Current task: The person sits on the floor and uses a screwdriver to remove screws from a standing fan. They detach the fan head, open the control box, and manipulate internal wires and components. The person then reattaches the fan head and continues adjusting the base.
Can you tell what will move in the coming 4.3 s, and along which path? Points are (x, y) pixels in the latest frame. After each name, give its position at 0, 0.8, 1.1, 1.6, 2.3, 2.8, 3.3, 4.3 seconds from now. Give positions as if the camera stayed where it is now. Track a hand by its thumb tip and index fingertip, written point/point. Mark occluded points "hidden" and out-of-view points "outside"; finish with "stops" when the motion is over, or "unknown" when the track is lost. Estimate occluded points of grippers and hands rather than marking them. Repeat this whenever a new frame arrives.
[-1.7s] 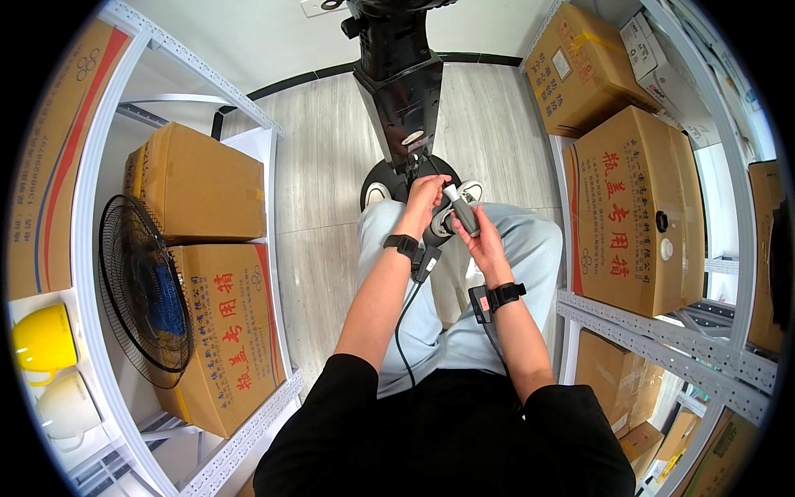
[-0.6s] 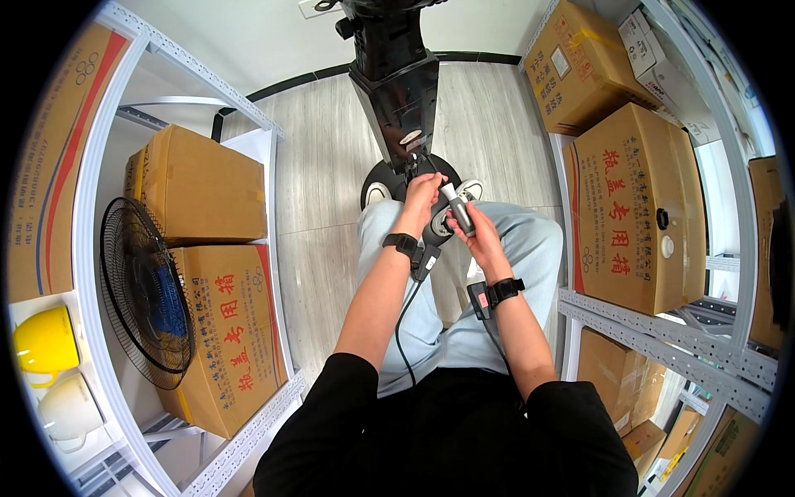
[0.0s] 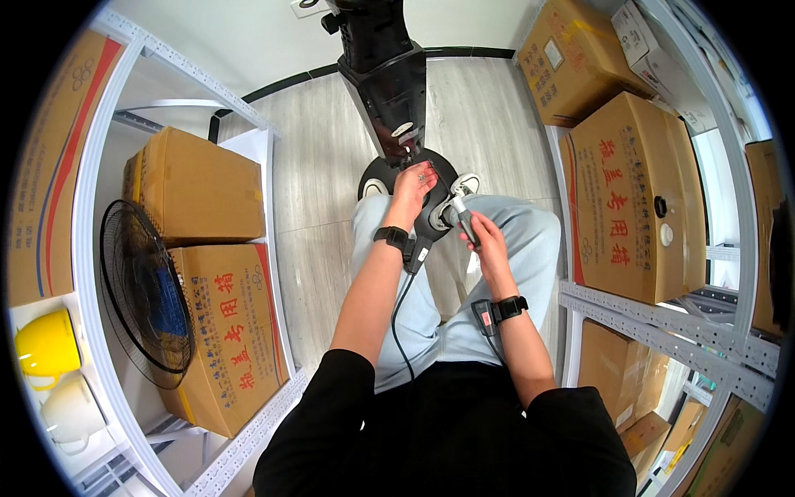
grey and white screwdriver: (461, 211) (448, 190) (448, 190) (449, 190) (449, 191) (462, 207) (470, 192) (446, 205)
left hand: (423, 163)/(428, 163) (429, 164)/(432, 164) (436, 166)/(434, 164) (436, 165)/(432, 164) (434, 166)/(434, 160) (428, 164)/(429, 158) (349, 144)/(355, 145) (347, 144)/(357, 142)
right hand: (475, 216)/(465, 212) (459, 196)/(453, 192) (459, 197)/(456, 192) (461, 202)/(459, 195) (462, 199)/(453, 197) (471, 218)/(471, 209) (482, 205)/(470, 201) (451, 219)/(448, 211)

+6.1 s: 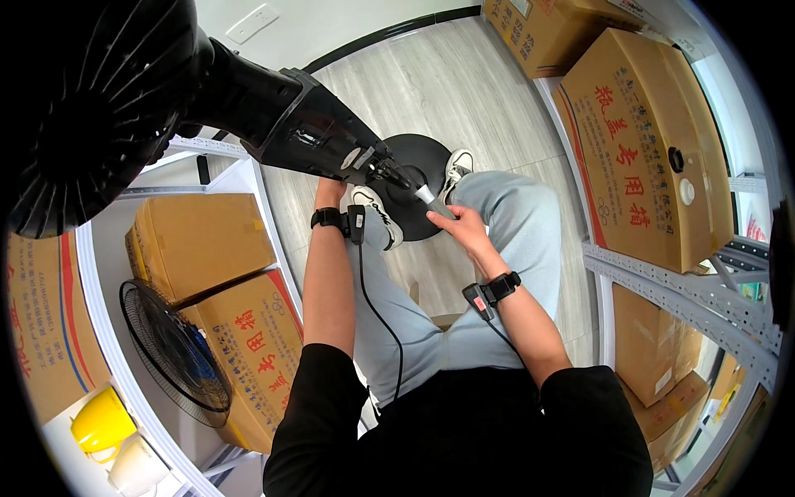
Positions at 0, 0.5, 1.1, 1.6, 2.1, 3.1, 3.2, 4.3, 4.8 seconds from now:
grey and white screwdriver: (430, 199) (429, 201) (427, 202) (429, 198) (428, 201) (429, 196) (429, 196) (446, 232) (431, 215)
bunch of small metal screws: hidden hidden hidden hidden hidden hidden hidden (370, 209) (393, 220)
right hand: (431, 215)/(438, 206) (438, 202)/(433, 208) (433, 201)/(427, 199) (431, 199)/(427, 204) (428, 203)/(427, 205) (429, 200)/(429, 200) (429, 200)/(429, 199) (443, 243)/(446, 231) (432, 230)/(437, 206)

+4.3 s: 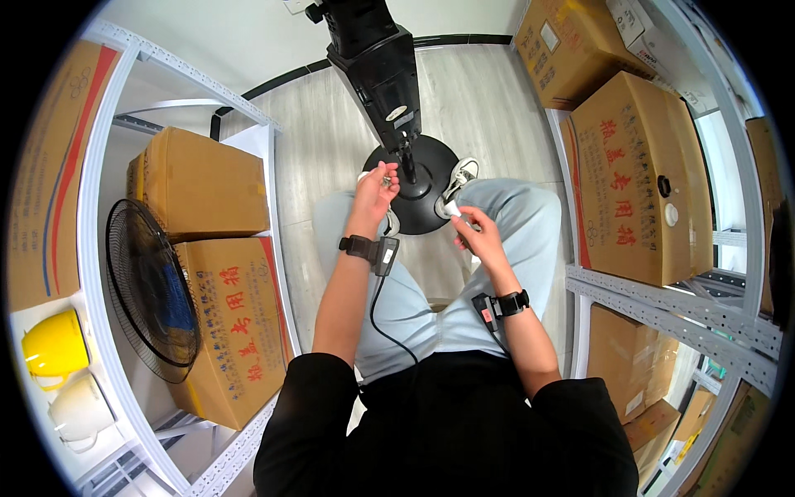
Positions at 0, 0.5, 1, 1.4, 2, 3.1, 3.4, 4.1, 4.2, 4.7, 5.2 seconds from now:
grey and white screwdriver: (456, 212) (452, 185) (443, 172) (465, 174) (470, 168) (470, 167) (483, 175) (480, 175) (478, 176) (471, 181) (462, 203)
bunch of small metal screws: (386, 181) (414, 193) (466, 213) (477, 220) (483, 224) hidden hidden hidden (673, 243) (673, 243) hidden
left hand: (382, 163)/(395, 164) (420, 150)/(442, 168) (433, 182)/(452, 173) (451, 196)/(468, 176) (464, 202)/(468, 165) (444, 180)/(459, 157) (456, 182)/(470, 166) (455, 184)/(470, 169) (454, 184)/(468, 169) (447, 184)/(466, 174) (442, 171)/(458, 169)
right hand: (452, 220)/(454, 212) (451, 198)/(459, 177) (481, 183)/(456, 178) (478, 187)/(466, 180) (480, 180)/(455, 169) (662, 235)/(651, 238) (673, 229)/(672, 234) (678, 233)/(675, 237) (684, 239)/(678, 240) (683, 241)/(680, 240) (447, 218)/(452, 208)

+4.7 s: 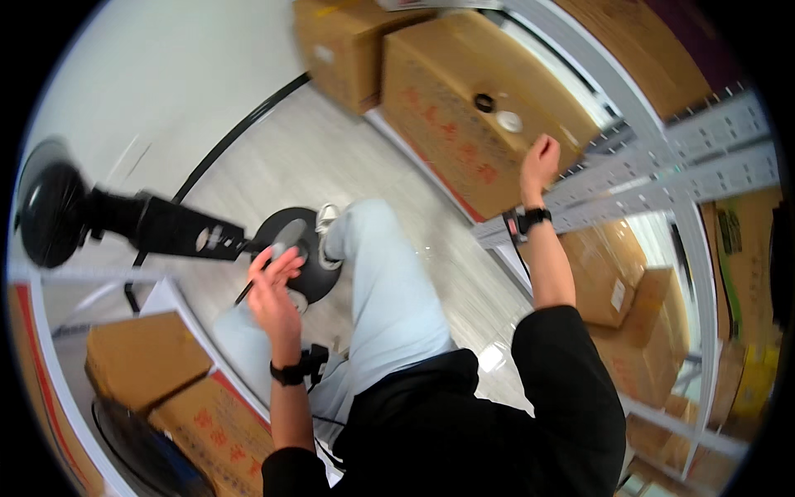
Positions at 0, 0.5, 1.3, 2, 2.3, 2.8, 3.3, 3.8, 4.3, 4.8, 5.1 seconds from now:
grey and white screwdriver: (273, 253) (293, 267) (318, 251) (325, 246) (313, 266) (298, 291) (272, 301) (238, 317) (237, 323) stops
black fan control panel with switches: hidden hidden (184, 227) (158, 255) (169, 288) (223, 313) (227, 307) (223, 313) stops
left hand: (251, 272)/(271, 249) (251, 260)/(269, 245) (164, 237)/(190, 195) (132, 281)/(146, 244) (137, 309)/(146, 274) (176, 326)/(190, 297) (182, 323)/(202, 284) stops
right hand: (544, 137)/(543, 138) (296, 284)/(298, 272) (309, 270)/(314, 268) (317, 263)/(322, 261) (307, 284)/(313, 280) (308, 310)/(299, 287) (294, 314)/(279, 290) (260, 320)/(250, 300) (253, 323)/(246, 305) stops

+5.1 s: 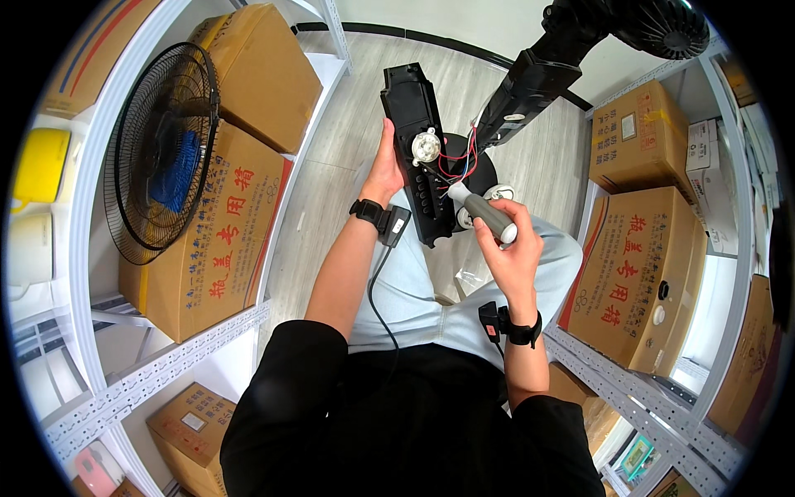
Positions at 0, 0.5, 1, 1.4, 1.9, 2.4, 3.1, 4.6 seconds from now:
grey and white screwdriver: (466, 196) (464, 196) (463, 200) (466, 191) (470, 181) (465, 170) (463, 150) (467, 170)
black fan control panel with switches: (419, 154) (419, 154) (419, 154) (420, 154) (421, 155) (424, 165) (421, 166) (444, 182)
left hand: (384, 117)/(431, 121) (382, 117)/(430, 120) (382, 117)/(429, 120) (385, 119)/(431, 122) (386, 116)/(431, 121) (385, 118)/(436, 126) (391, 100)/(439, 121) (421, 138)/(414, 117)
right hand: (479, 220)/(495, 205) (478, 221)/(492, 206) (476, 226)/(491, 209) (479, 204)/(498, 198) (484, 196)/(495, 180) (476, 180)/(492, 159) (478, 153)/(499, 129) (474, 178)/(485, 151)

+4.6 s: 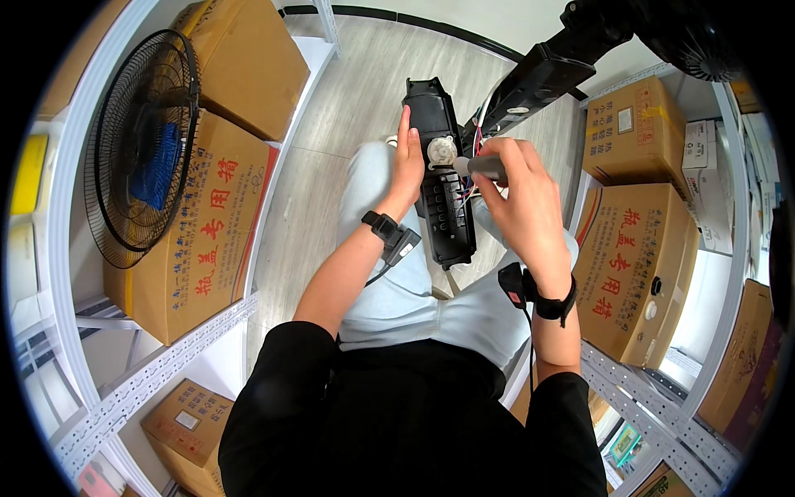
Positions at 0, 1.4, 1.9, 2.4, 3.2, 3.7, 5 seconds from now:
grey and white screwdriver: (470, 166) (517, 155) (511, 159) (494, 150) (477, 133) (478, 130) (479, 124)
left hand: (417, 127)/(409, 105) (420, 131)/(423, 125) (422, 131)/(406, 106) (428, 135)/(410, 109) stops
right hand: (476, 175)/(491, 147) (535, 160)/(553, 160) (524, 165)/(542, 162) (502, 153)/(519, 148) (486, 139)/(494, 116) (475, 131)/(492, 108) (478, 127)/(494, 102)

